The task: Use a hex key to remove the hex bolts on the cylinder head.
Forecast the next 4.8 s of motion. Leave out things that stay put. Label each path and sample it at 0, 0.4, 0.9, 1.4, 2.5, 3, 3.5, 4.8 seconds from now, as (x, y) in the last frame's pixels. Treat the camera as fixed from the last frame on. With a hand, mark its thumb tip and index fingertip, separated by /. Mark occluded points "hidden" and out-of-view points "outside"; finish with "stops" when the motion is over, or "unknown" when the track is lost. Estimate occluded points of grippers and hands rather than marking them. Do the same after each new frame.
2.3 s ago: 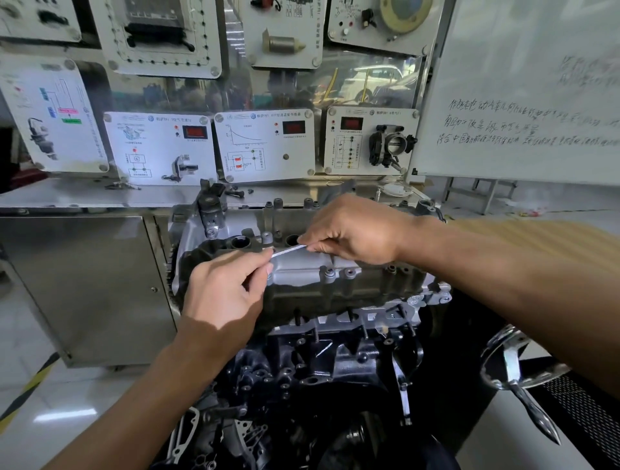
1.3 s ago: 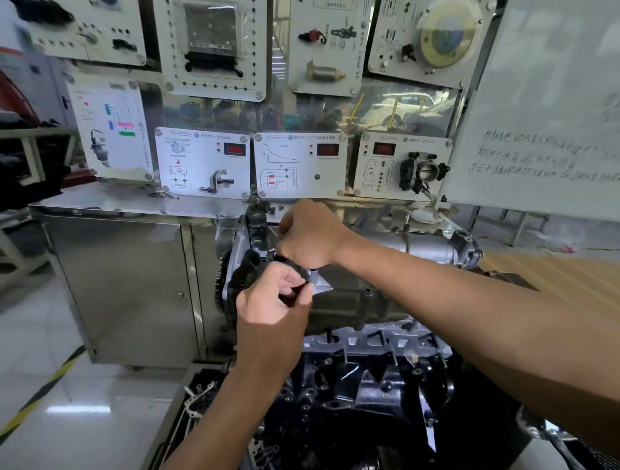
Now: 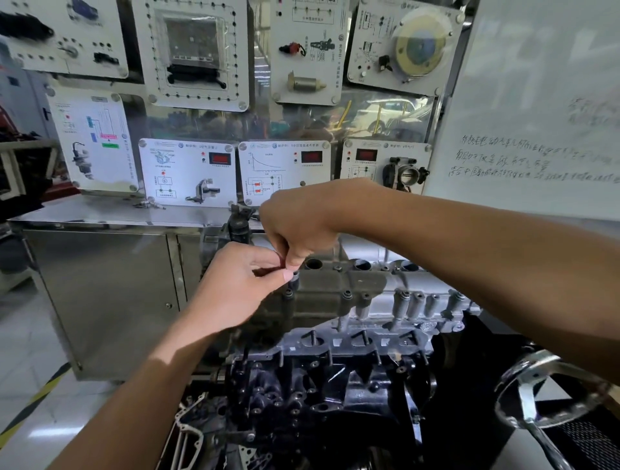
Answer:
silver L-shaped hex key: (285, 260) (284, 262) (290, 237) (271, 234) (240, 298) (221, 310) (251, 304) (247, 254)
left hand: (294, 272)/(306, 267) (296, 274)/(303, 266) (295, 272)/(287, 274) (238, 236)/(256, 213) (227, 274)/(223, 281) unknown
right hand: (284, 266)/(283, 262) (282, 270)/(284, 256) (290, 258)/(296, 252) (261, 244)/(278, 251) (245, 327)/(260, 343) (223, 340)/(231, 357) (265, 323)/(258, 335) (267, 244)/(252, 242)

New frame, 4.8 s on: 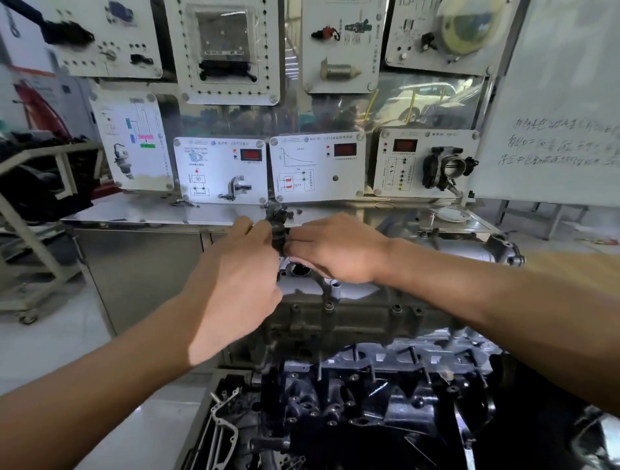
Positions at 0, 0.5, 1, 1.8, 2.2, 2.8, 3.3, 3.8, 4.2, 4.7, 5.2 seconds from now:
silver L-shaped hex key: (284, 262) (292, 264) (295, 267) (285, 270) (287, 266) (314, 192) (303, 219) (297, 221) (295, 225) stops
left hand: (283, 273)/(267, 275) (286, 274)/(277, 260) (265, 275)/(273, 267) (274, 280)/(268, 275) (279, 259)/(274, 265) (297, 193)/(304, 194) (285, 211)/(295, 215) (280, 212)/(277, 220) (277, 215)/(276, 224) (276, 219)/(274, 227) (272, 216)/(276, 225)
right hand: (305, 250)/(288, 247) (305, 253)/(314, 261) (310, 256)/(326, 264) (303, 253)/(317, 262) (290, 262)/(319, 268) (324, 192)/(329, 200) (315, 219)/(323, 237) (313, 220)/(323, 243) (307, 223)/(317, 244) (308, 223)/(324, 240) (311, 231)/(324, 239)

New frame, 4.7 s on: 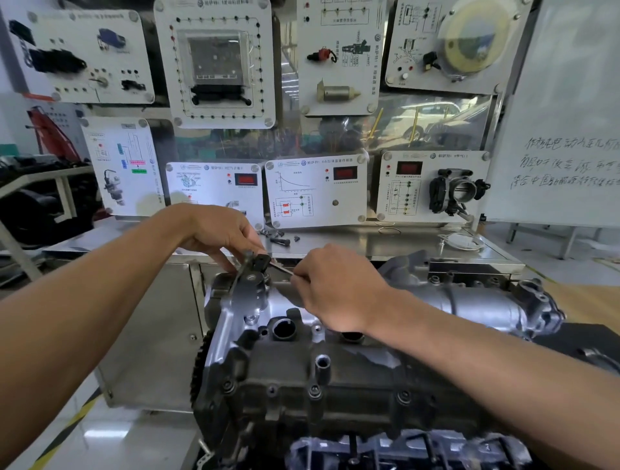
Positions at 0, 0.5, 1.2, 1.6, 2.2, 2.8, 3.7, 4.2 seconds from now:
silver L-shaped hex key: (284, 269) (282, 271) (287, 268) (292, 258) (245, 223) (319, 207) (343, 282) (349, 276)
left hand: (260, 260)/(258, 268) (257, 255)/(262, 265) (257, 260)/(266, 271) (258, 255)/(261, 268) (263, 251)/(254, 251) (297, 223)/(294, 231) (323, 266)/(319, 277) (323, 267)/(320, 274)
right hand: (294, 271)/(313, 292) (298, 279)/(312, 292) (296, 275)/(323, 289) (305, 258)/(314, 266) (259, 231)/(252, 234) (339, 203)/(357, 199) (350, 293)/(374, 310) (361, 283)/(381, 296)

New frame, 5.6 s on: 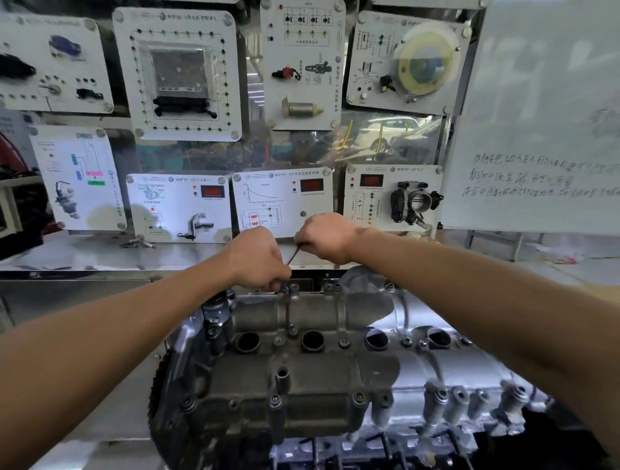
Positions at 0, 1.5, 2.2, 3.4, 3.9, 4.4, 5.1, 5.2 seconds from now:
silver L-shaped hex key: (294, 255) (349, 298) (335, 288) (377, 270) (396, 238) (391, 308) (397, 259) (393, 262)
left hand: (283, 272)/(278, 285) (335, 272)/(350, 275) (331, 272)/(347, 277) (341, 277)/(340, 287) (369, 233)/(383, 240) (405, 273)/(420, 270) (395, 252)/(395, 263) (382, 223)/(383, 241)
right hand: (300, 244)/(306, 246) (339, 311)/(381, 340) (297, 313)/(328, 339) (411, 263)/(426, 279) (411, 249)/(428, 268) (413, 274)/(429, 294) (401, 259)/(391, 249) (400, 252)/(397, 253)

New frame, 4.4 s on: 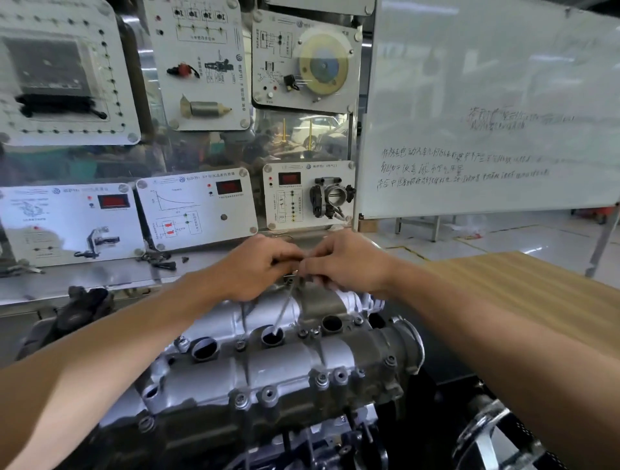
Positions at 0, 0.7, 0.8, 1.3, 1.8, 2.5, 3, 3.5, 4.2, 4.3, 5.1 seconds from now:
silver L-shaped hex key: (286, 302) (288, 254) (285, 258) (268, 262) (266, 267) (272, 277) (332, 304) (352, 243) (315, 257) (314, 256) (324, 268)
left hand: (299, 267)/(313, 262) (286, 247)/(288, 258) (269, 220)/(273, 238) (247, 262)/(251, 274) (244, 270)/(255, 273) (256, 281)/(250, 306) (343, 312)/(346, 300) (349, 245)/(359, 242) (289, 255)/(304, 260) (286, 253)/(301, 259) (284, 287)/(308, 290)
right hand: (301, 267)/(315, 284) (289, 254)/(281, 245) (289, 247)/(289, 248) (283, 264)/(284, 263) (286, 270)/(286, 274) (284, 271)/(280, 270) (298, 274)/(291, 281) (328, 237)/(325, 248) (330, 265)/(336, 269) (329, 265)/(335, 270) (329, 268)/(345, 273)

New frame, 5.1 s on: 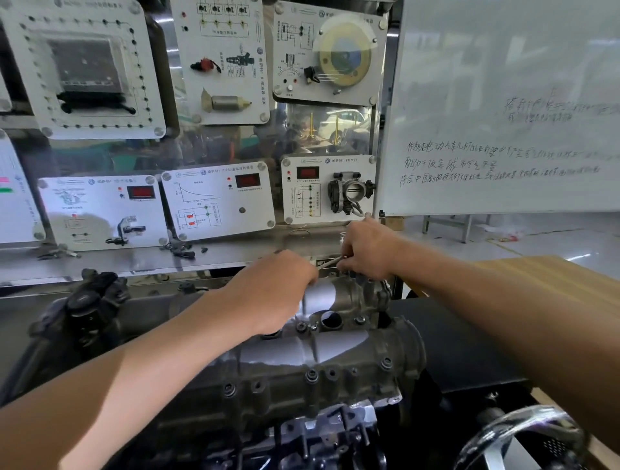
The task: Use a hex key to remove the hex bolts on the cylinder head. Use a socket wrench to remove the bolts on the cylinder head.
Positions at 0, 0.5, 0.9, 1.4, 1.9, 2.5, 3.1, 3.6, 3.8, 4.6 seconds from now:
silver L-shaped hex key: (327, 264) (333, 265) (348, 262) (348, 292) (348, 288) (356, 236) (344, 255) (358, 210) (446, 224) outside
left hand: (284, 280)/(309, 284) (323, 295)/(318, 292) (409, 307)/(412, 309) (358, 271)/(369, 272) (348, 276)/(364, 270) (361, 247)/(376, 223) (341, 255)/(332, 260) (358, 202)/(353, 219) (439, 231)/(443, 247) outside
right hand: (335, 264)/(350, 269) (335, 266)/(345, 272) (347, 262)/(343, 269) (356, 274)/(343, 274) (365, 254)/(360, 258) (378, 243)/(368, 233) (328, 223)/(314, 213) (366, 204)/(356, 230) (469, 217)/(460, 248) outside

